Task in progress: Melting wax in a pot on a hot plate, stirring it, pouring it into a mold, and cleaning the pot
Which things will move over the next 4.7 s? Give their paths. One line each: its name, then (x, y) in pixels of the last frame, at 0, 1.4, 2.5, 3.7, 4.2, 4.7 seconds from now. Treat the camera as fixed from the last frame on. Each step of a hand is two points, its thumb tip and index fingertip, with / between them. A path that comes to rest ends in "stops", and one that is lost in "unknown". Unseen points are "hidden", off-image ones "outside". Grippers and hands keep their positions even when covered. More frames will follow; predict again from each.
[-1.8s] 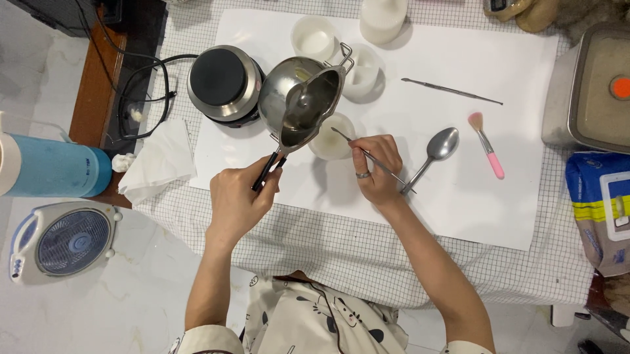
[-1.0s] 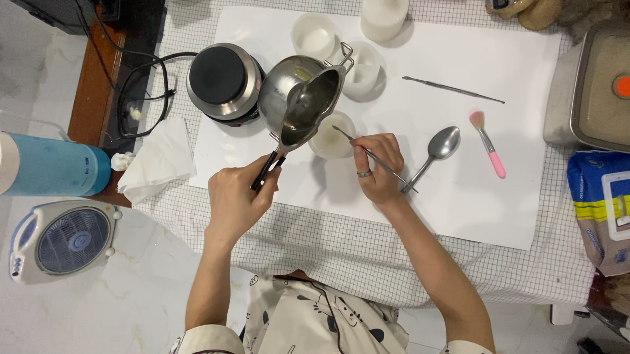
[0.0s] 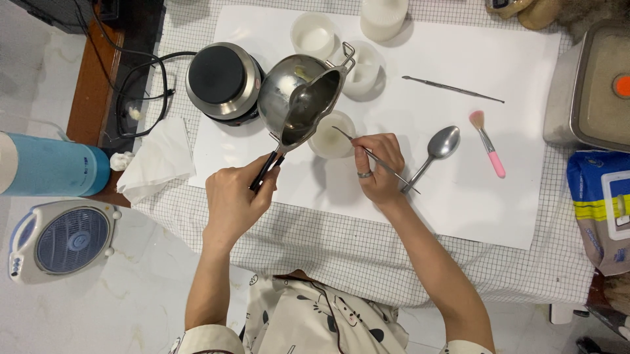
steel melting pot with black handle: (300, 98) (302, 99) (301, 98) (290, 111) (255, 122) (259, 131)
thin metal stirring spatula: (376, 159) (374, 161) (374, 161) (391, 169) (382, 169) (382, 169)
white paper tissue: (159, 159) (159, 159) (159, 159) (159, 159) (159, 159) (146, 166)
left hand: (274, 173)/(279, 160) (272, 174)/(278, 159) (271, 175)/(275, 161) (274, 178)/(279, 164) (248, 188)/(251, 175) (256, 191)/(258, 179)
right hand: (359, 146)/(353, 146) (357, 147)/(351, 147) (356, 146)/(350, 146) (390, 160)/(381, 154) (186, 256)/(174, 257) (141, 187)/(124, 186)

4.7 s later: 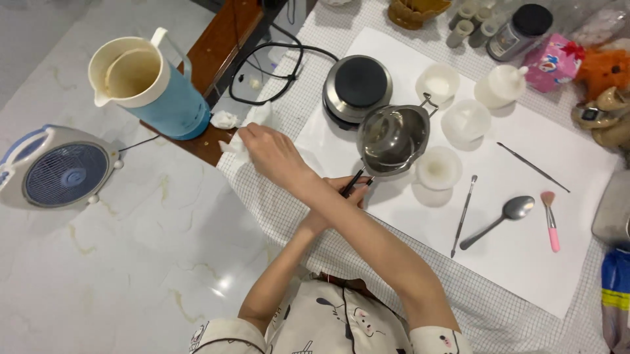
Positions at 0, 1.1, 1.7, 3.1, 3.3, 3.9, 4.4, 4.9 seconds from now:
steel melting pot with black handle: (394, 140) (414, 170) (406, 169) (409, 171) (407, 168) (399, 163) (376, 144) (377, 151)
white paper tissue: (250, 130) (413, 147) (387, 178) (388, 183) (382, 181) (399, 191) (421, 205) (515, 232)
left hand: (365, 190)/(371, 180) (383, 226)/(391, 214) (378, 226)/(385, 217) (372, 215)/(384, 211) (373, 214)/(383, 211) (375, 216)/(382, 205) (352, 207)/(364, 198) (351, 213)/(363, 204)
right hand: (257, 148)/(246, 142) (412, 163)/(402, 158) (405, 177)/(395, 170) (409, 182)/(403, 182) (403, 183)/(399, 182) (384, 178)/(380, 179) (468, 217)/(456, 203) (554, 246)/(530, 215)

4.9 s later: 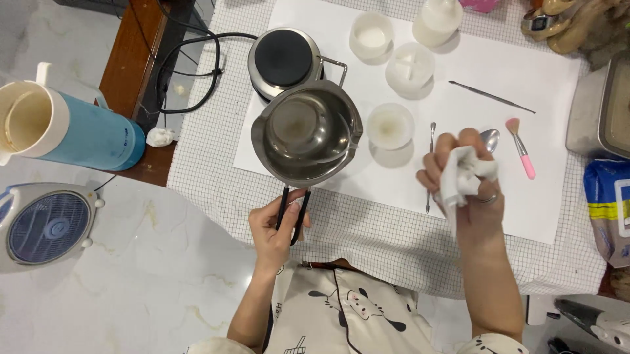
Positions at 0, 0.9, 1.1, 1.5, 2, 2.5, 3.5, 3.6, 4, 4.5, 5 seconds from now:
steel melting pot with black handle: (306, 133) (320, 164) (320, 167) (318, 162) (334, 163) (351, 165) (322, 147) (320, 148) (341, 182) (344, 193) (330, 163)
white paper tissue: (463, 179) (454, 164) (454, 165) (439, 185) (338, 171) (349, 187) (371, 223) (373, 228) (449, 262) (476, 263) (496, 244)
left hand: (297, 205)/(307, 191) (304, 231)/(318, 219) (304, 232)/(319, 222) (305, 227)/(319, 222) (324, 223)/(331, 218) (343, 225)/(339, 238) (318, 210)/(327, 205) (318, 214)/(327, 207) (325, 242)/(336, 239) (324, 256)/(340, 252) (317, 245)/(331, 229)
right hand: (488, 189)/(467, 159) (476, 169)/(501, 165) (478, 181)/(498, 165) (469, 199)/(468, 181) (359, 173)/(347, 170) (327, 179)/(327, 175) (382, 224)/(363, 214) (380, 228)/(368, 212) (476, 281)/(460, 248) (505, 284)/(492, 262) (508, 258)/(515, 237)

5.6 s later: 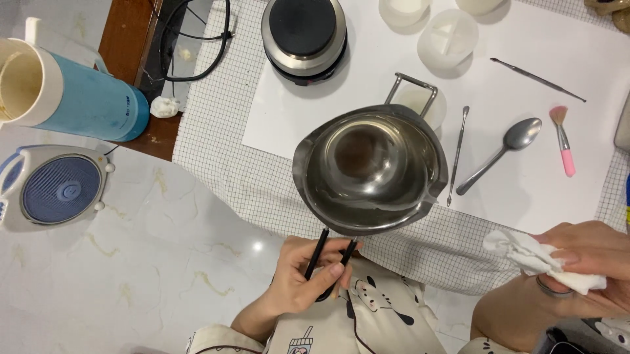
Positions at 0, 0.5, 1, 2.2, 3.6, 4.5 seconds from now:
steel melting pot with black handle: (369, 169) (396, 197) (415, 192) (349, 131) stops
white paper tissue: (539, 260) (554, 252) (461, 222) (476, 151) (168, 131) (168, 131)
left hand: (341, 262)/(359, 246) (354, 284)/(361, 279) (363, 259)/(365, 250) (344, 199)/(353, 190) (303, 180)/(323, 182) (336, 198)/(341, 182)
right hand: (574, 290)/(557, 266) (567, 267)/(578, 254) (488, 245)/(471, 221) (482, 167)/(490, 151) (403, 143)/(400, 139) (387, 144)/(386, 149)

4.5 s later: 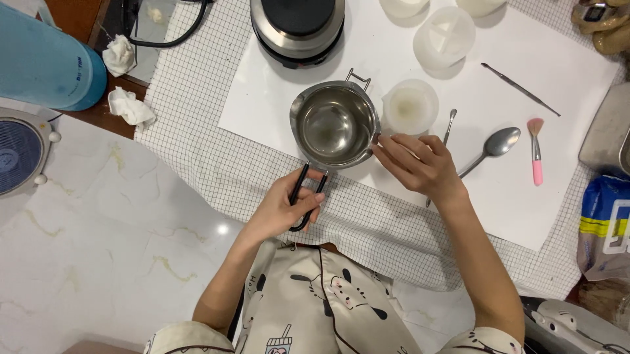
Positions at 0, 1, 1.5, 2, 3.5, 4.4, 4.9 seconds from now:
steel melting pot with black handle: (335, 125) (334, 135) (337, 139) (353, 160) (362, 175) (354, 173) (337, 162)
left hand: (321, 196)/(327, 180) (318, 213)/(326, 192) (315, 221)/(325, 201) (321, 236)/(333, 216) (323, 242)/(334, 226) (321, 241)/(328, 224) (306, 232)/(313, 215)
right hand: (378, 144)/(377, 149) (435, 97)/(431, 101) (385, 172)/(388, 168) (392, 178)/(388, 182) (395, 184)/(389, 188) (433, 116)/(436, 122) (385, 157)/(384, 152)

